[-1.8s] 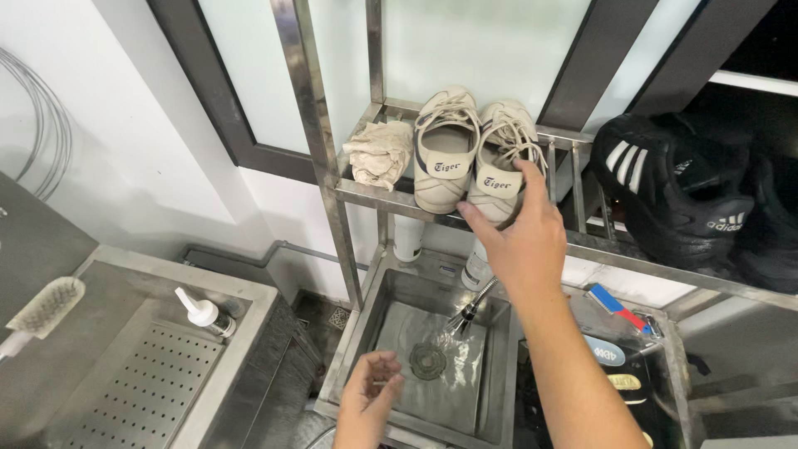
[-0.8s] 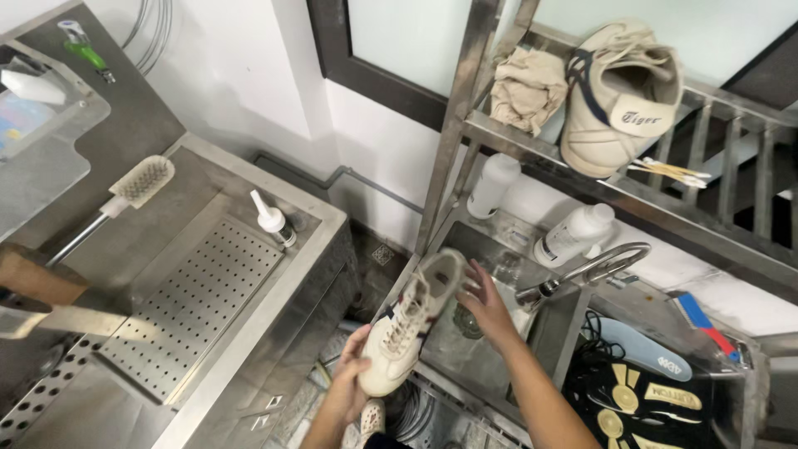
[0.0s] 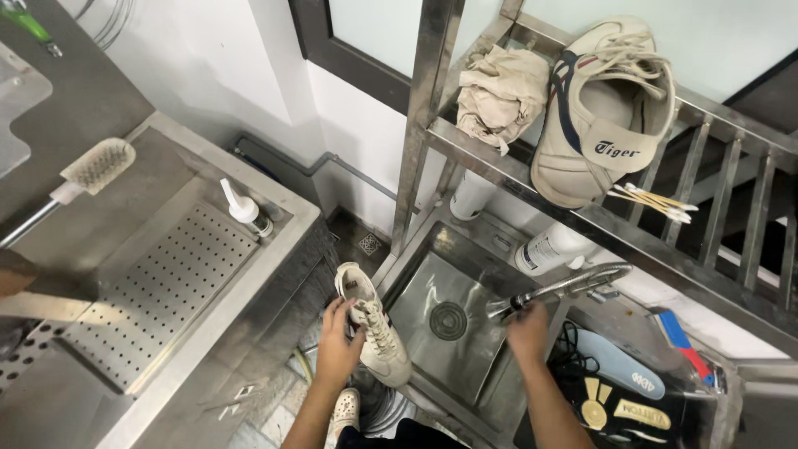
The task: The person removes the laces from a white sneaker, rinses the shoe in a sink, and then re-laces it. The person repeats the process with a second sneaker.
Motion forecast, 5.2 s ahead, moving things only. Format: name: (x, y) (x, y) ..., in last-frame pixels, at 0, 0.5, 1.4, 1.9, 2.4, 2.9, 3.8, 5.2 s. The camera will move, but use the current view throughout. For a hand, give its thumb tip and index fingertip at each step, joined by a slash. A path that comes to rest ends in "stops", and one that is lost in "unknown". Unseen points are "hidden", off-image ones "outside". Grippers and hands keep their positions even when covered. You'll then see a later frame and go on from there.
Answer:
white sneaker with navy and red stripes: (372, 326) (381, 330) (374, 337) (359, 337) (372, 343) (375, 343) (374, 338) (376, 320)
off-white shoelace: (375, 326) (385, 332) (378, 335) (363, 339) (375, 337) (378, 338) (379, 333) (382, 320)
left hand: (364, 328)/(352, 300) (369, 335)/(360, 307) (358, 316)/(352, 308) (346, 323)/(346, 319) (304, 339)/(312, 337) (366, 330)/(366, 322) (372, 335)/(373, 310) (370, 322)/(368, 308)
right hand: (511, 317)/(522, 309) (535, 253)/(560, 236) (520, 345)/(526, 345) (357, 323)/(358, 308) (398, 315)/(397, 314) (391, 319)/(390, 316) (391, 308)/(386, 285) (388, 332)/(397, 310)

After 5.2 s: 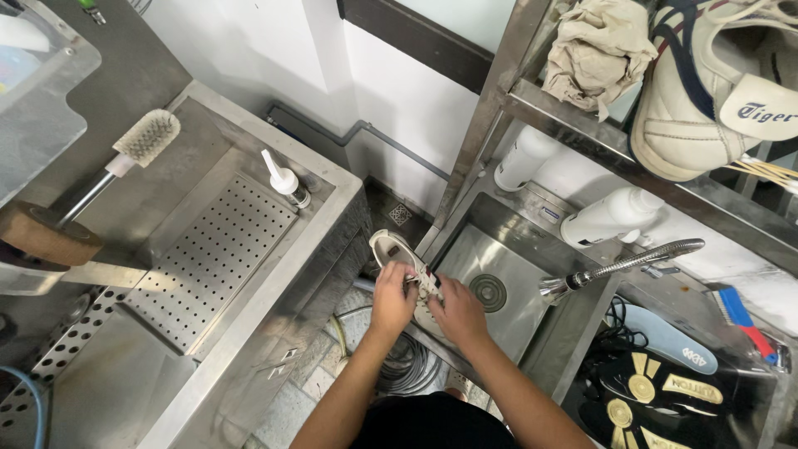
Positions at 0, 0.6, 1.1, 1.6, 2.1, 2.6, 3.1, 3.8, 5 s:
white sneaker with navy and red stripes: (419, 284) (438, 277) (438, 285) (444, 292) (440, 291) (434, 296) (444, 297) (440, 298) (424, 308)
off-white shoelace: (425, 284) (431, 272) (439, 279) (444, 285) (441, 288) (433, 286) (439, 283) (440, 288) (422, 300)
left hand: (414, 286)/(412, 272) (387, 274)/(379, 275) (350, 274)/(359, 281) (424, 279)/(427, 264) (434, 272)/(433, 278) (415, 279)/(396, 277) (410, 255)/(405, 226) (416, 303)/(421, 295) (412, 290)/(412, 278)
right hand: (432, 296)/(440, 275) (456, 283)/(462, 267) (462, 284)/(462, 279) (461, 292)/(462, 279) (456, 298)/(462, 273) (456, 303)/(452, 280) (463, 301)/(462, 282) (460, 309)/(453, 283) (435, 321)/(438, 313)

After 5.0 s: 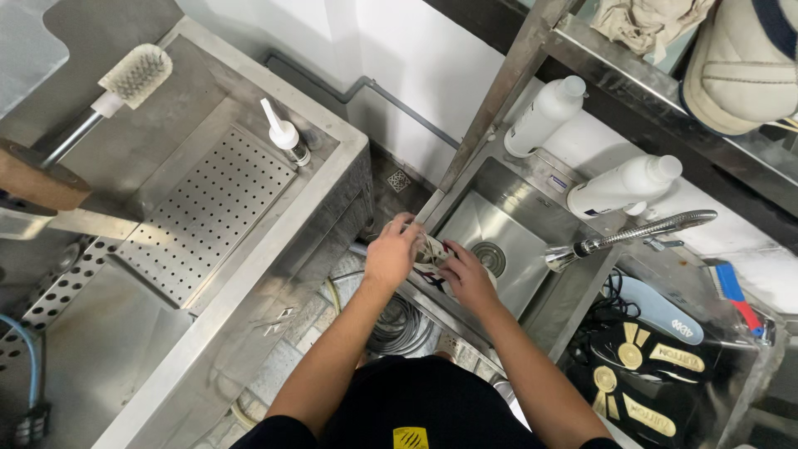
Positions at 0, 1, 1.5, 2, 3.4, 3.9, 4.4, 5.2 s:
white sneaker with navy and red stripes: (430, 261) (449, 254) (439, 264) (437, 257) (432, 269) stops
off-white shoelace: (429, 252) (450, 253) (444, 262) (444, 258) (438, 270) (445, 258) (453, 276) (443, 261)
left hand: (420, 243)/(420, 230) (437, 248)/(442, 237) (427, 253)/(431, 244) (430, 255)/(430, 247) (425, 236)/(419, 227) (407, 199)/(399, 196) (424, 265)/(424, 255) (429, 268)/(436, 249)
right hand: (440, 274)/(443, 266) (456, 277)/(456, 275) (454, 283)/(451, 281) (443, 290)/(452, 287) (431, 306)/(437, 301) (450, 295)/(448, 296) (517, 344)/(518, 353) (453, 266)/(453, 264)

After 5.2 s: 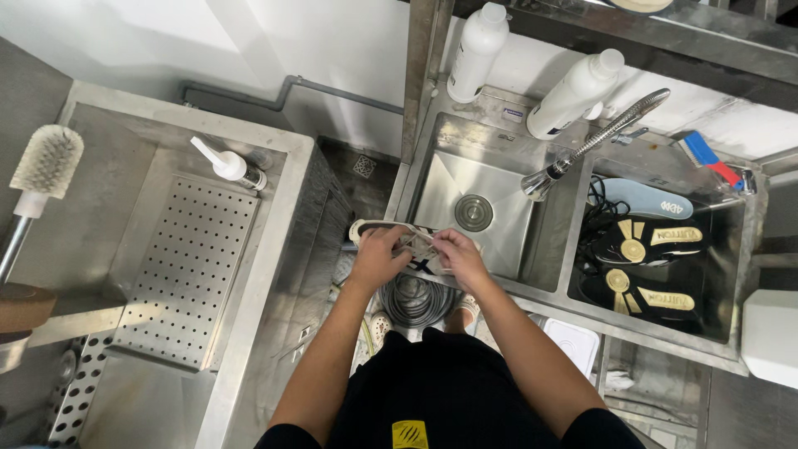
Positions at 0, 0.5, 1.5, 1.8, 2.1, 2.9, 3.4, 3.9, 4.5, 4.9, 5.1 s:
white sneaker with navy and red stripes: (416, 249) (418, 244) (420, 241) (421, 246) (422, 247) (412, 243) (442, 236) (426, 234) (415, 228) (416, 240) (416, 242)
off-white shoelace: (421, 241) (432, 240) (439, 251) (436, 243) (425, 243) (419, 253) (440, 247) (430, 251) (419, 243) (422, 251) (421, 250)
left hand: (407, 253)/(409, 232) (410, 252)/(410, 226) (434, 240)/(412, 235) (421, 237)/(411, 236) (380, 214)/(375, 224) (416, 241)/(403, 238) (438, 246)/(432, 242) (432, 252)/(429, 247) (440, 268)/(446, 268) (432, 259)/(436, 256) (400, 236)/(406, 214)
right hand: (433, 242)/(432, 240) (480, 232)/(474, 211) (458, 309)/(444, 294) (473, 263)/(482, 247) (455, 251)/(466, 228) (448, 268)/(454, 244) (469, 235)/(442, 237) (444, 243)/(442, 214) (431, 266)/(433, 208) (441, 246)/(430, 231) (448, 241)/(436, 235)

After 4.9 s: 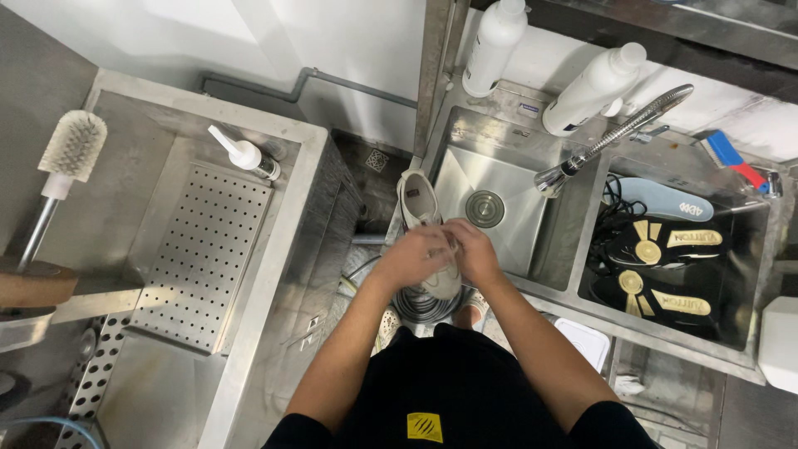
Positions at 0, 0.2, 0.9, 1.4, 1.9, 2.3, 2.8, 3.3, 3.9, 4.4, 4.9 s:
white sneaker with navy and red stripes: (428, 234) (427, 236) (430, 226) (425, 237) (422, 237) (419, 235) (417, 237) stops
off-white shoelace: (433, 246) (432, 245) (455, 236) (439, 245) (434, 243) (423, 241) (420, 244) (418, 242) (408, 241) (424, 245) (431, 246)
left hand: (442, 254)/(447, 251) (411, 230)/(418, 208) (404, 226)/(408, 218) (419, 240)/(421, 228) (417, 240)/(419, 230) (406, 245)/(407, 238) (419, 262)/(412, 230) (411, 214)/(399, 226) (365, 192)/(373, 190) (405, 250)/(405, 238) (406, 246)/(405, 233)
right hand: (452, 241)/(441, 226) (459, 237)/(447, 230) (553, 216)/(547, 218) (480, 242)/(457, 227) (453, 222)/(454, 218) (426, 252)/(420, 240) (429, 248)/(428, 244) (424, 255)/(433, 249) (427, 257)/(425, 249) (434, 252)/(436, 250) (454, 235)/(455, 239)

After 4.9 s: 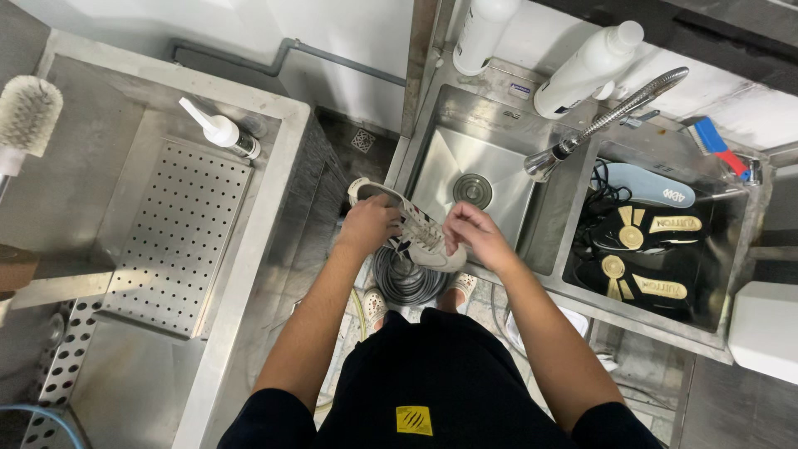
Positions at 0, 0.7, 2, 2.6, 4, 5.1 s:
white sneaker with navy and red stripes: (410, 227) (400, 224) (405, 217) (404, 217) (407, 211) (420, 204)
off-white shoelace: (425, 232) (413, 227) (420, 216) (423, 212) (424, 212) (406, 226)
left hand: (398, 231)/(398, 217) (399, 229)/(397, 221) (406, 224)/(411, 202) (411, 226)/(406, 219) (423, 227)/(408, 226) (332, 230)/(335, 250)
right hand: (449, 221)/(450, 225) (424, 259)/(430, 260) (429, 230)/(434, 220) (428, 224)/(430, 202) (436, 218)/(442, 204) (448, 218)/(457, 210)

